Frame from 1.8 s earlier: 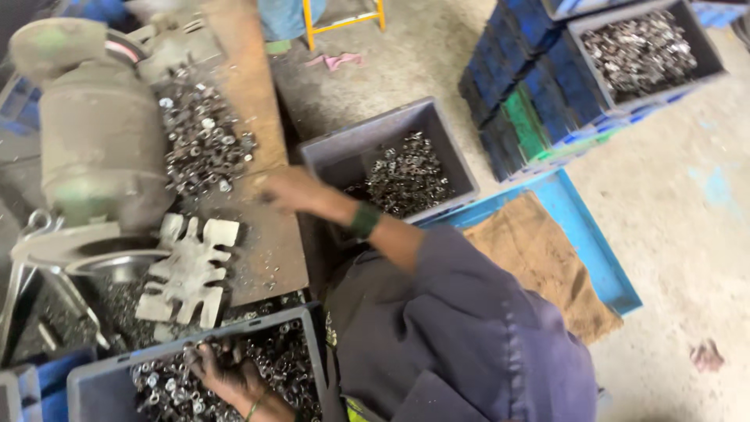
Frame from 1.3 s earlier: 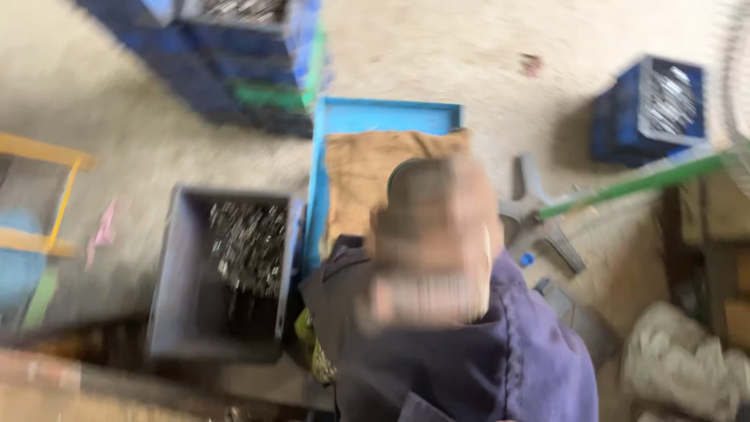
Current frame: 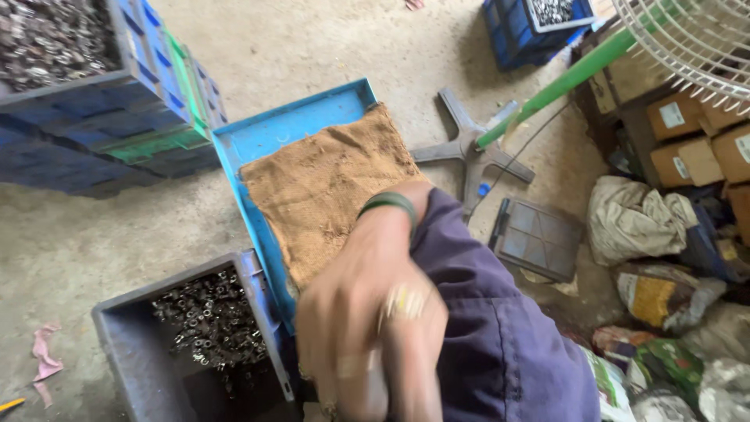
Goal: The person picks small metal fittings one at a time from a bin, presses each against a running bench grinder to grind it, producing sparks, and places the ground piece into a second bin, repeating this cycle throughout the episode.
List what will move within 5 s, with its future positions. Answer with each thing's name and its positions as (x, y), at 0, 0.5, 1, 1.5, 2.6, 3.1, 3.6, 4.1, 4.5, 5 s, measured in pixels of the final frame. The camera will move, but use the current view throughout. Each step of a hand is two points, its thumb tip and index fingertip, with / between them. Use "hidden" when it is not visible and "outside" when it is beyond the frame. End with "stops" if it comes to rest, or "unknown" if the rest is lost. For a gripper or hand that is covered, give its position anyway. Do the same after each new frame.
left hand: (394, 359)/(402, 372) (337, 339)/(338, 343) (412, 237)/(448, 255) (445, 234)/(449, 210) outside outside outside outside outside outside
right hand: (440, 380)/(447, 366) (351, 274)/(354, 272) (443, 244)/(488, 256) (470, 319)/(470, 357) outside outside outside outside outside outside

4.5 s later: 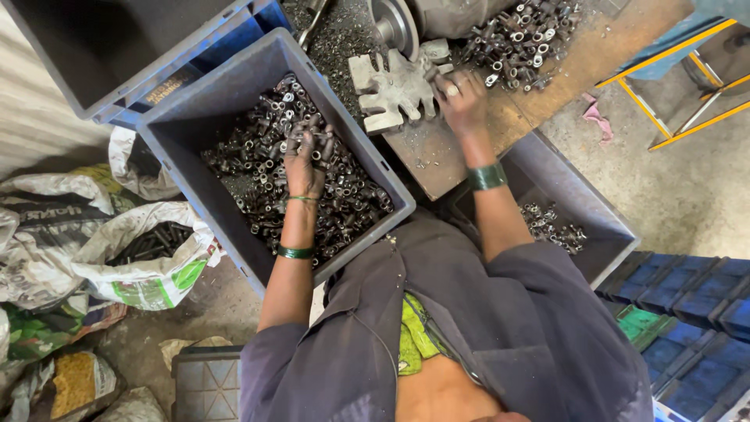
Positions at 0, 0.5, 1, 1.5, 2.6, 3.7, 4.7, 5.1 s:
small metal fitting: (307, 138) (376, 164) (436, 73) (428, 57) (486, 147) hidden hidden hidden
small metal fitting: hidden hidden hidden hidden (359, 153) (432, 57) (508, 139) hidden
small metal fitting: hidden hidden hidden hidden hidden hidden (333, 155) (405, 154)
left hand: (307, 131)/(305, 124) (381, 174)/(372, 154) (354, 179)/(331, 153) (336, 180)/(335, 160) (352, 157)/(354, 148) (355, 191)/(341, 150) (343, 157)/(341, 150) (359, 172)/(351, 151)
right hand: (433, 82)/(438, 77) (390, 172)/(390, 169) (429, 79)/(437, 71) (420, 64)/(429, 55) (457, 165)/(459, 149) (416, 61)/(425, 50) (488, 139)/(497, 130) (399, 159)/(400, 144)

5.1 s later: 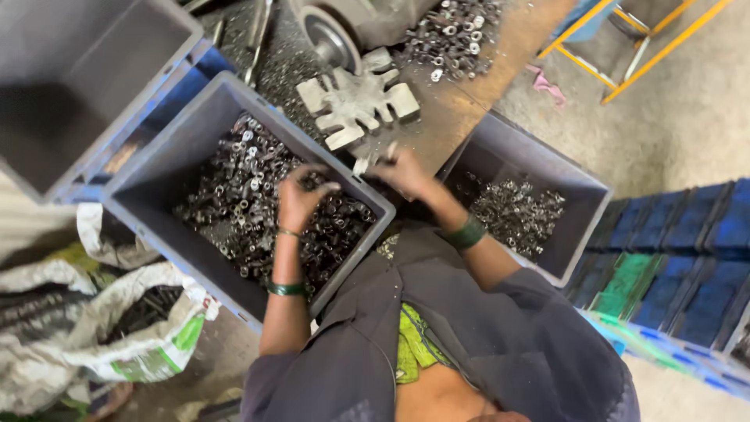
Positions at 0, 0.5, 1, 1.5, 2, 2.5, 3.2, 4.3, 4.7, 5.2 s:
small metal fitting: (375, 161) (385, 69) (378, 64) (454, 107) hidden hidden hidden hidden hidden hidden
small metal fitting: hidden hidden hidden (286, 183) (378, 134) (381, 69) (378, 76) hidden hidden hidden
small metal fitting: hidden hidden hidden hidden hidden hidden hidden (332, 188) (332, 176) (366, 129)
left hand: (335, 189)/(323, 171) (326, 194)/(310, 180) (319, 205)/(313, 191) (304, 179)/(303, 172) (325, 195)/(301, 179) (298, 197)/(286, 189) (309, 196)/(294, 188) (324, 191)/(324, 187) (317, 180)/(325, 174) (328, 185)/(316, 174)
right hand: (371, 167)/(368, 153) (373, 76)/(379, 66) (370, 73)/(374, 61) (444, 115)/(457, 106) (369, 146)/(365, 132) (374, 77)/(379, 67) (366, 85)/(377, 76) (339, 199)/(335, 181) (338, 187)/(335, 172) (361, 143)/(357, 135)

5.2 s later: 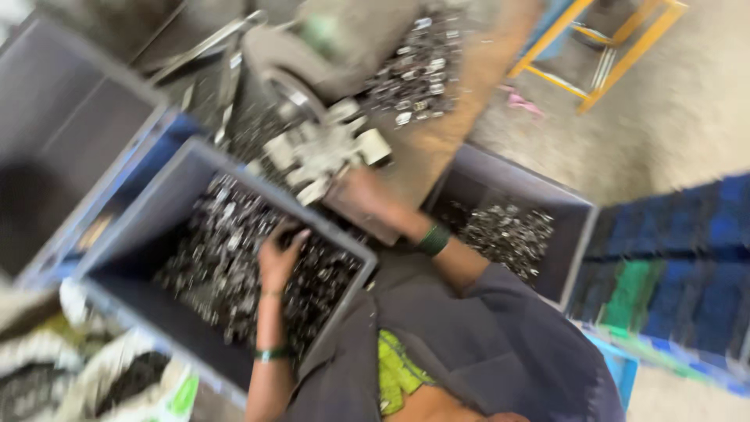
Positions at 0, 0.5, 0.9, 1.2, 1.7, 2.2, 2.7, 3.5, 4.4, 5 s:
small metal fitting: (337, 179) (352, 120) (351, 118) (351, 120) (398, 138) hidden hidden hidden hidden hidden
small metal fitting: hidden hidden hidden hidden (265, 235) (347, 193) (358, 119) (353, 121) hidden hidden
small metal fitting: hidden hidden hidden hidden hidden hidden hidden hidden (323, 232) (352, 122)
left hand: (307, 237)/(294, 226) (327, 246)/(299, 228) (320, 239)/(300, 222) (314, 240)/(299, 224) (284, 230)/(277, 220) (320, 234)/(305, 219) (294, 246)/(284, 239) (299, 244)/(283, 234) (324, 238)/(311, 224) (284, 252)/(262, 254)
right hand: (334, 193)/(330, 185) (343, 127)/(350, 118) (344, 124)/(346, 115) (342, 129)/(351, 122) (395, 142)/(396, 129) (348, 202)/(342, 194) (352, 132)/(356, 122) (345, 130)/(355, 122) (339, 242)/(334, 227) (350, 129)/(355, 121)

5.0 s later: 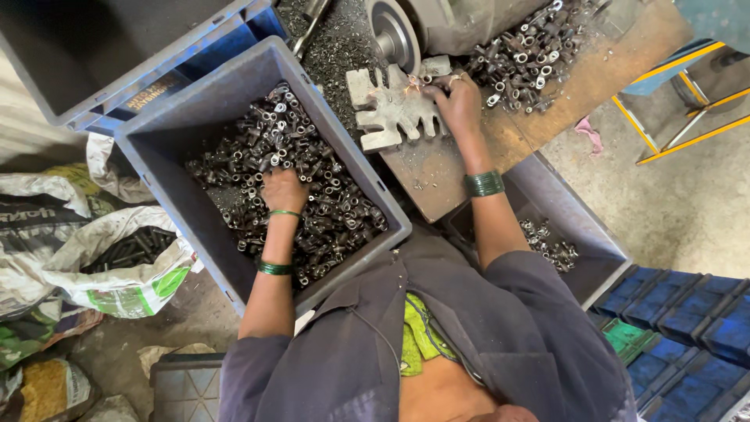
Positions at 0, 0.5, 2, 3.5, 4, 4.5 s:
small metal fitting: hidden hidden (337, 192) (454, 84) (523, 153) hidden
small metal fitting: hidden hidden hidden hidden (296, 154) (354, 182)
left hand: (313, 186)/(291, 180) (306, 194)/(292, 185) (359, 201)/(338, 186) (319, 174)/(293, 152) (314, 160)/(296, 137) (365, 194)/(353, 175)
right hand: (428, 89)/(436, 83) (423, 88)/(431, 79) (359, 202)/(353, 200) (433, 84)/(445, 85) (504, 158)/(515, 149) (372, 185)/(369, 178)

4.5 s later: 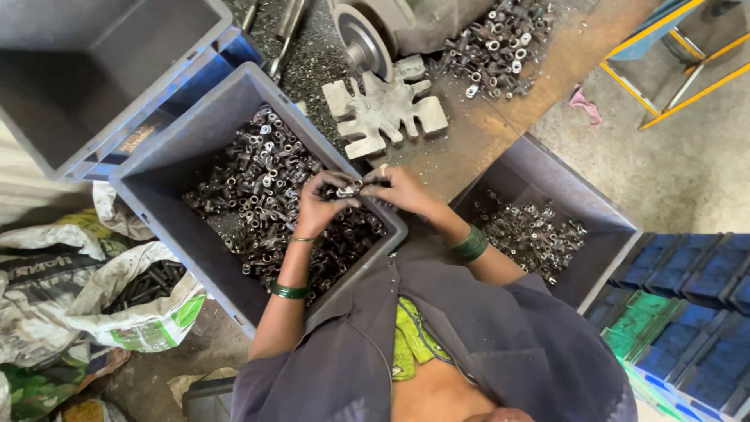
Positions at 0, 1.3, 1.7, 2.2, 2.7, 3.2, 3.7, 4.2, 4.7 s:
small metal fitting: (347, 191) (403, 82) (409, 95) (421, 176) hidden hidden hidden hidden hidden
small metal fitting: hidden hidden (290, 184) (364, 184) (430, 99) (420, 91) (406, 80) (429, 86) hidden
left hand: (359, 201)/(345, 185) (306, 197)/(301, 185) (308, 180)/(302, 174) (365, 192)/(373, 188) (291, 179)/(253, 174) (259, 184)/(229, 189) (238, 160)/(251, 158) (285, 171)/(283, 152) (363, 196)/(369, 182)
right hand: (364, 192)/(361, 185) (402, 88)/(411, 79) (404, 98)/(412, 91) (419, 189)/(420, 168) (423, 101)/(419, 93) (412, 101)/(422, 92) (403, 89)/(410, 79) (414, 87)/(424, 83) (412, 194)/(409, 174)

